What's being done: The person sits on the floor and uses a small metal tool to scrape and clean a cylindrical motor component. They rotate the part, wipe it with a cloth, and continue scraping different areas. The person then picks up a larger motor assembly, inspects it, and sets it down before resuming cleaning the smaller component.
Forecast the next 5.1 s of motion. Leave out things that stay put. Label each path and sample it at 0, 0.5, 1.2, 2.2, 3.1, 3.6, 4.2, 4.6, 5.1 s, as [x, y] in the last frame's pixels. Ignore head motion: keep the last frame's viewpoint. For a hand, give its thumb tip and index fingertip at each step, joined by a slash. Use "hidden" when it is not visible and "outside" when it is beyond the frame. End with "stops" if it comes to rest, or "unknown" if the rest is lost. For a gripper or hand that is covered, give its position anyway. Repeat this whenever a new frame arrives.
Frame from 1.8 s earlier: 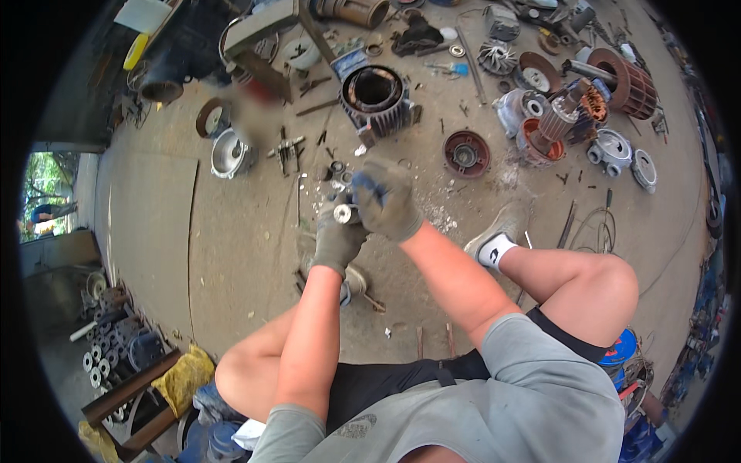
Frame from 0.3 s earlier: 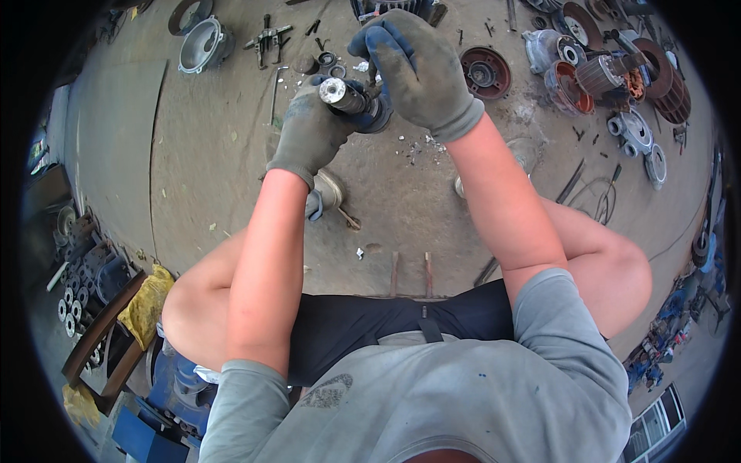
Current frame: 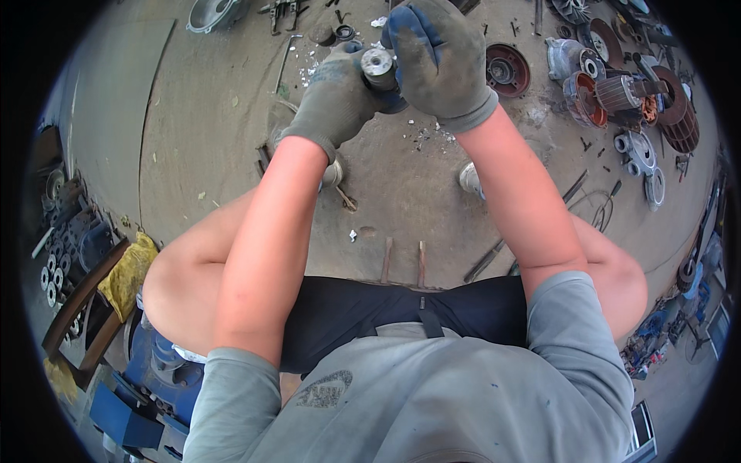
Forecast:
motor rotor with steel shaft: [381, 76] [377, 75] [379, 85] [374, 94] [399, 95] [396, 98] [390, 91] [412, 102] [398, 93]
snap ring pliers: [403, 51] [397, 57] [410, 60] hidden [438, 53] [536, 152] [558, 183] stops
left hand: [396, 99]/[381, 82] [380, 91]/[382, 77] [379, 96]/[381, 84] [367, 55]/[390, 70] [380, 61]/[391, 65] [375, 46]/[393, 54] [381, 42]/[404, 41] [386, 42]/[420, 69] [355, 23]/[388, 64]
right hand: [398, 14]/[406, 25] outside/[409, 20] [440, 14]/[428, 36] [420, 24]/[419, 47] outside [520, 110]/[523, 112] [379, 41]/[384, 18] [440, 68]/[438, 52] [497, 98]/[499, 102]

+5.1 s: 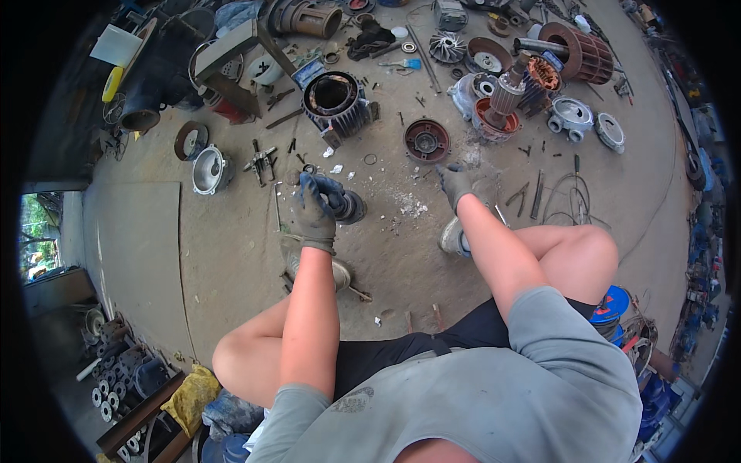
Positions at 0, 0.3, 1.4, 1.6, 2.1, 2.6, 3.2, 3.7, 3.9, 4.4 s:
motor rotor with steel shaft: [343, 205] [344, 204] [394, 201] [400, 211] [388, 217] [332, 207] [295, 211] [284, 205] [295, 221] [319, 221]
left hand: [299, 176]/[331, 190] [297, 173]/[328, 191] [371, 221]/[405, 216] [379, 222]/[411, 193] [369, 223]/[396, 195] [310, 219]/[337, 190] [263, 258]/[282, 209] [228, 328]/[254, 296] [267, 246]/[297, 221] [299, 201]/[317, 192]
right hand: [431, 165]/[437, 166] [362, 223]/[373, 183] [430, 167]/[422, 175] [449, 190]/[435, 195] [423, 210]/[415, 209] [461, 206]/[456, 203] [328, 186]/[339, 195] [324, 192]/[336, 203] [319, 200]/[323, 203] [341, 193]/[337, 200]

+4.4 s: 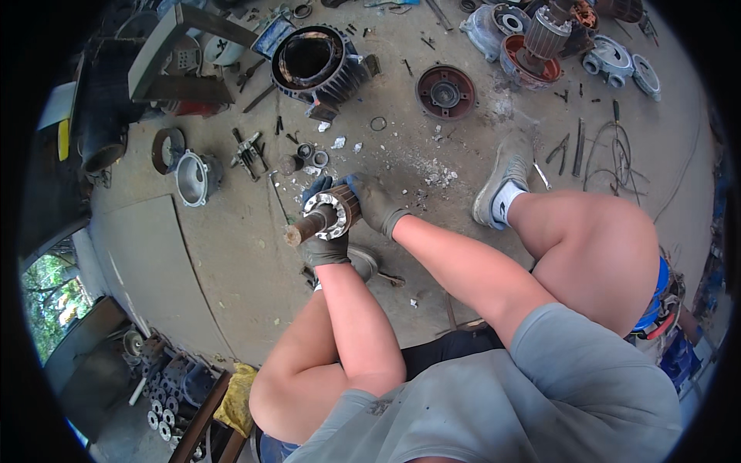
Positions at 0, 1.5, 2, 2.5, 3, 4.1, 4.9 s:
motor rotor with steel shaft: [330, 214] [334, 240] [312, 238] [332, 238] stops
claw hammer: hidden hidden [544, 224] [495, 199] [400, 160] [417, 180] [397, 175]
left hand: [301, 194]/[320, 178] [362, 308]/[375, 312] [358, 313]/[362, 319] [395, 340]/[398, 337] [367, 287]/[392, 289] [317, 209]/[340, 204] [316, 208]/[339, 203]
right hand: [350, 178]/[346, 184] [474, 161]/[460, 143] [535, 248]/[547, 250] [593, 206]/[591, 213] [398, 186]/[414, 187] [384, 223]/[381, 206] [384, 217]/[388, 206]

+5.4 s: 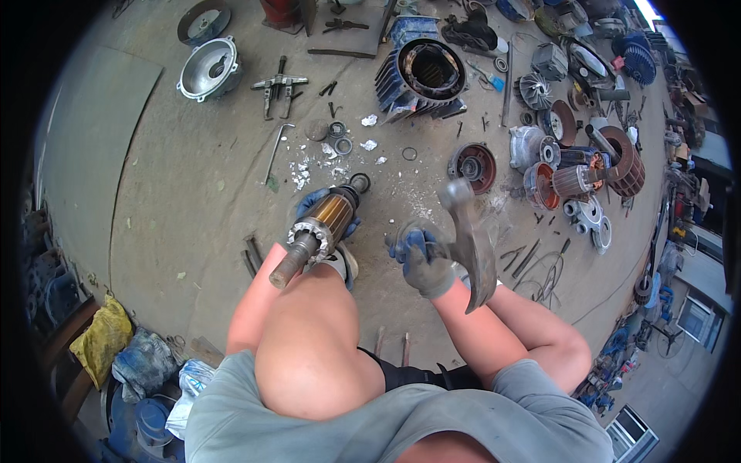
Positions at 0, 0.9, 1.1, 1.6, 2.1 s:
claw hammer: [461, 243] [420, 224] [393, 203] [451, 229] [400, 213]

